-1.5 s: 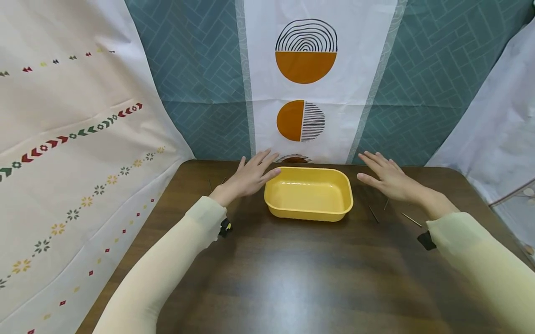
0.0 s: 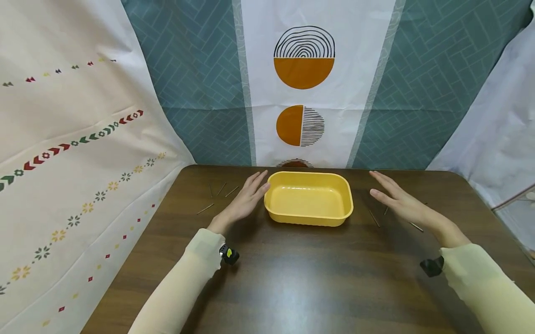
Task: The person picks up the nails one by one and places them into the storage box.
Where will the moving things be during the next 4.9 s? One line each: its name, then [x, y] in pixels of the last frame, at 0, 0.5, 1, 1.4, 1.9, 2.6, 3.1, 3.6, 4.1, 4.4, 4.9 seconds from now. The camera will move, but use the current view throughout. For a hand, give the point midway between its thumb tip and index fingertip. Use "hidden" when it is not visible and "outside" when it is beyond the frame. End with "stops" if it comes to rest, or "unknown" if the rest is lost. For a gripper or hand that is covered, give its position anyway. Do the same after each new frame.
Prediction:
right hand: [370, 181] [371, 190] [374, 195] [375, 196] [374, 198] [374, 199] [376, 201] [375, 201] [375, 203] [374, 205] [370, 209]

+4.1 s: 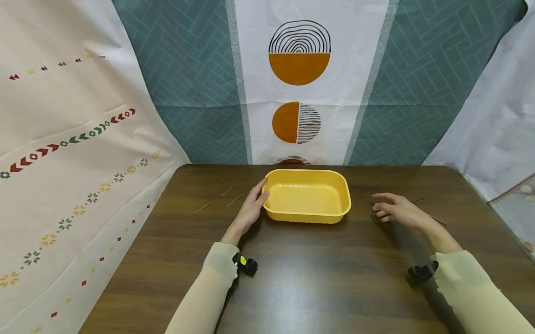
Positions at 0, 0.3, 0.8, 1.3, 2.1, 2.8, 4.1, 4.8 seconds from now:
thin metal nail: [371, 214] [371, 214] [370, 211] [368, 207] [368, 208] [369, 201] [351, 183] [331, 180]
right hand: [373, 199] [371, 202] [368, 205] [370, 207] [368, 207] [370, 198] [349, 180] [329, 177]

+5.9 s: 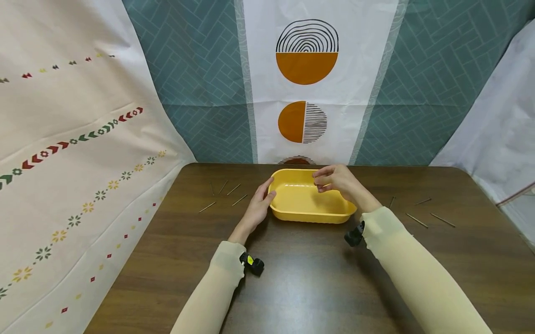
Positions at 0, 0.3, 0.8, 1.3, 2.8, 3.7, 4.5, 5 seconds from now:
thin metal nail: [315, 183] [309, 184] [299, 187] [294, 193] stops
right hand: [312, 178] [306, 179] [297, 182] [290, 184] [293, 193] [295, 186] [306, 178] [318, 172]

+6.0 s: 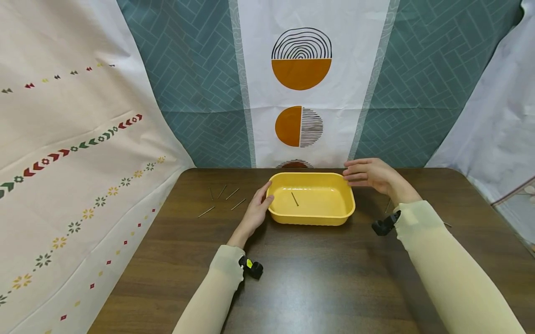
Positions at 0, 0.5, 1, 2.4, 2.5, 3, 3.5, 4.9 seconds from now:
right hand: [345, 167] [364, 172] [375, 174] [413, 198] [415, 199] [413, 208] [410, 213] [407, 211]

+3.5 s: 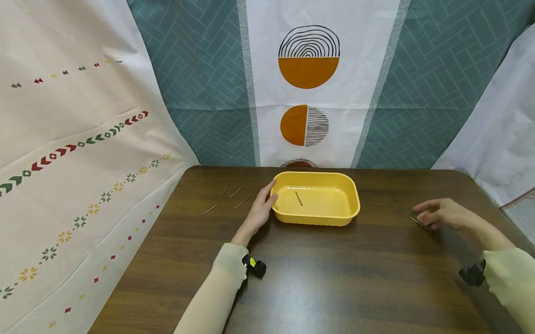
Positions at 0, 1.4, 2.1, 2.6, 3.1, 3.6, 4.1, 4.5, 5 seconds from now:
thin metal nail: [420, 224] [415, 217] [403, 202] [385, 194] [371, 190] [364, 188] [353, 185] [343, 185] [331, 184]
right hand: [416, 215] [413, 213] [402, 201] [383, 193] [369, 189] [363, 188] [351, 183] [340, 183] [328, 183]

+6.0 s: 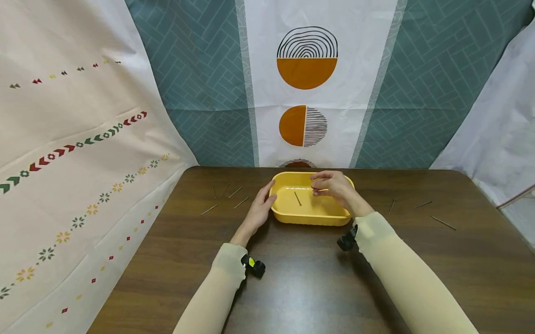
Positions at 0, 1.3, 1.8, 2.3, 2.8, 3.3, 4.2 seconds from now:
thin metal nail: [313, 185] [304, 192] [304, 196] stops
right hand: [310, 181] [301, 188] [301, 192] [301, 194] [301, 194] [301, 193] [302, 184]

